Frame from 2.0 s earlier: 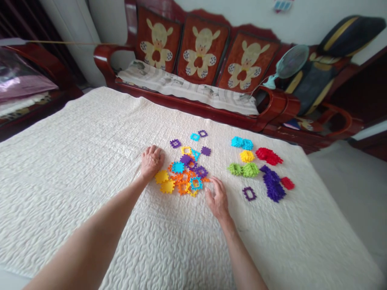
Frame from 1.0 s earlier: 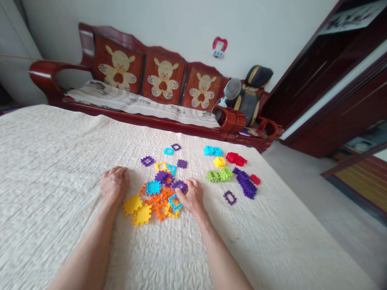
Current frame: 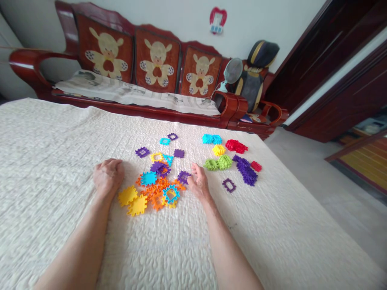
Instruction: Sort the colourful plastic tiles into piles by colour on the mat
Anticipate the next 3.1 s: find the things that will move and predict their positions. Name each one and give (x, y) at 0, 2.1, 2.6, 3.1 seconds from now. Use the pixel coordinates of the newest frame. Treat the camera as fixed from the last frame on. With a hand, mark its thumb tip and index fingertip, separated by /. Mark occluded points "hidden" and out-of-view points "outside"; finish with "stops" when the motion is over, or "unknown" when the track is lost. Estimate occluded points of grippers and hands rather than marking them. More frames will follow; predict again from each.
purple square tile with cut-outs: (184, 177) (252, 174) hidden hidden
right hand: (189, 177)/(188, 166) (256, 177)/(255, 166) (214, 176)/(208, 173) (178, 158)/(183, 149)

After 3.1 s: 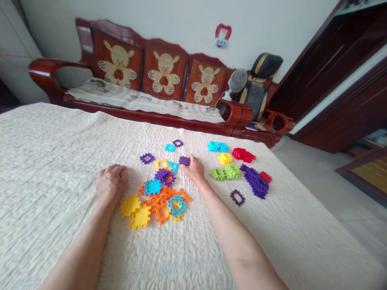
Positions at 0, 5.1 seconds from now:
right hand: (183, 165)/(188, 156) (260, 178)/(256, 177)

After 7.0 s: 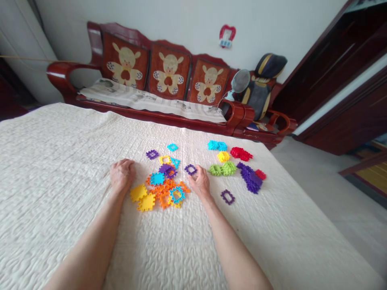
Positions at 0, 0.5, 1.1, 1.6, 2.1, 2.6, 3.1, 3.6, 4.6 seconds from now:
purple square frame tile: (191, 169) (191, 169) (192, 168) (192, 167) (194, 167) (252, 168) (248, 167) hidden hidden
left hand: (131, 164)/(134, 163) (132, 174)/(129, 171) (130, 176)/(129, 172) stops
right hand: (190, 175)/(195, 165) (191, 175)/(194, 165) (192, 175)/(195, 164) (191, 175)/(196, 164) (191, 176)/(196, 165) (252, 176)/(257, 165) (250, 170)/(252, 166) (260, 179)/(258, 176) (179, 179)/(179, 171)

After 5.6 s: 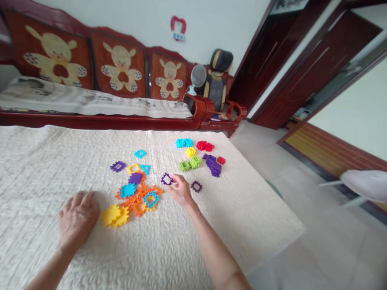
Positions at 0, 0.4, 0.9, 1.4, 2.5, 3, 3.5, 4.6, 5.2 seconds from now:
purple square frame tile: (167, 180) (212, 161) (211, 162) hidden hidden hidden hidden hidden hidden
yellow square frame tile: (134, 169) (134, 169) (134, 169) (134, 169) (138, 159) (190, 148) stops
right hand: (167, 186)/(169, 177) (210, 166)/(213, 161) (211, 160)/(214, 156) (181, 170)/(177, 167) (142, 157)/(142, 157) (193, 146)/(194, 148) unknown

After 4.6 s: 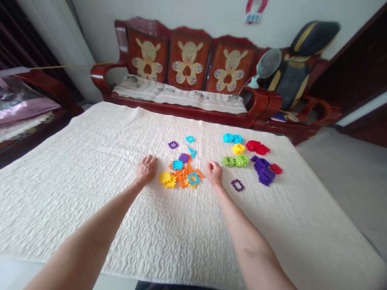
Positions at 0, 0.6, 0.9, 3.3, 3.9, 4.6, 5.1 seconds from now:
solid red square tile: (276, 169) (276, 169) (276, 169) (292, 170) (240, 172) (245, 175) (246, 175)
right hand: (209, 165)/(206, 165) (210, 167)/(207, 165) (210, 167)/(207, 165) (288, 162)/(289, 168) (239, 167)/(241, 169) (240, 176)/(249, 171) (241, 176)/(249, 171)

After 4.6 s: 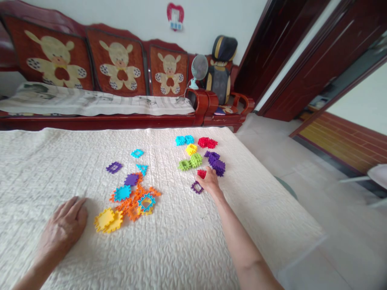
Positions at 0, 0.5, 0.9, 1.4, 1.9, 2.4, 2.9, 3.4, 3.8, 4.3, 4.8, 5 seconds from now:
light blue square frame tile: (146, 202) (146, 202) (146, 202) (146, 202) (145, 203) (149, 205) (176, 199) (176, 195) (173, 186) (185, 138) stops
left hand: (84, 211)/(85, 199) (83, 211)/(85, 199) (85, 204)/(88, 200) (88, 196)/(88, 191) stops
right hand: (197, 176)/(204, 168) (197, 177)/(203, 169) (182, 204)/(177, 206) (181, 202)/(179, 203) (141, 211)/(147, 195) (148, 211)/(144, 202) (177, 198)/(176, 181) (176, 199)/(175, 184) (173, 190)/(171, 180) (185, 140)/(187, 135) (186, 133)/(189, 131) (191, 133)/(190, 131)

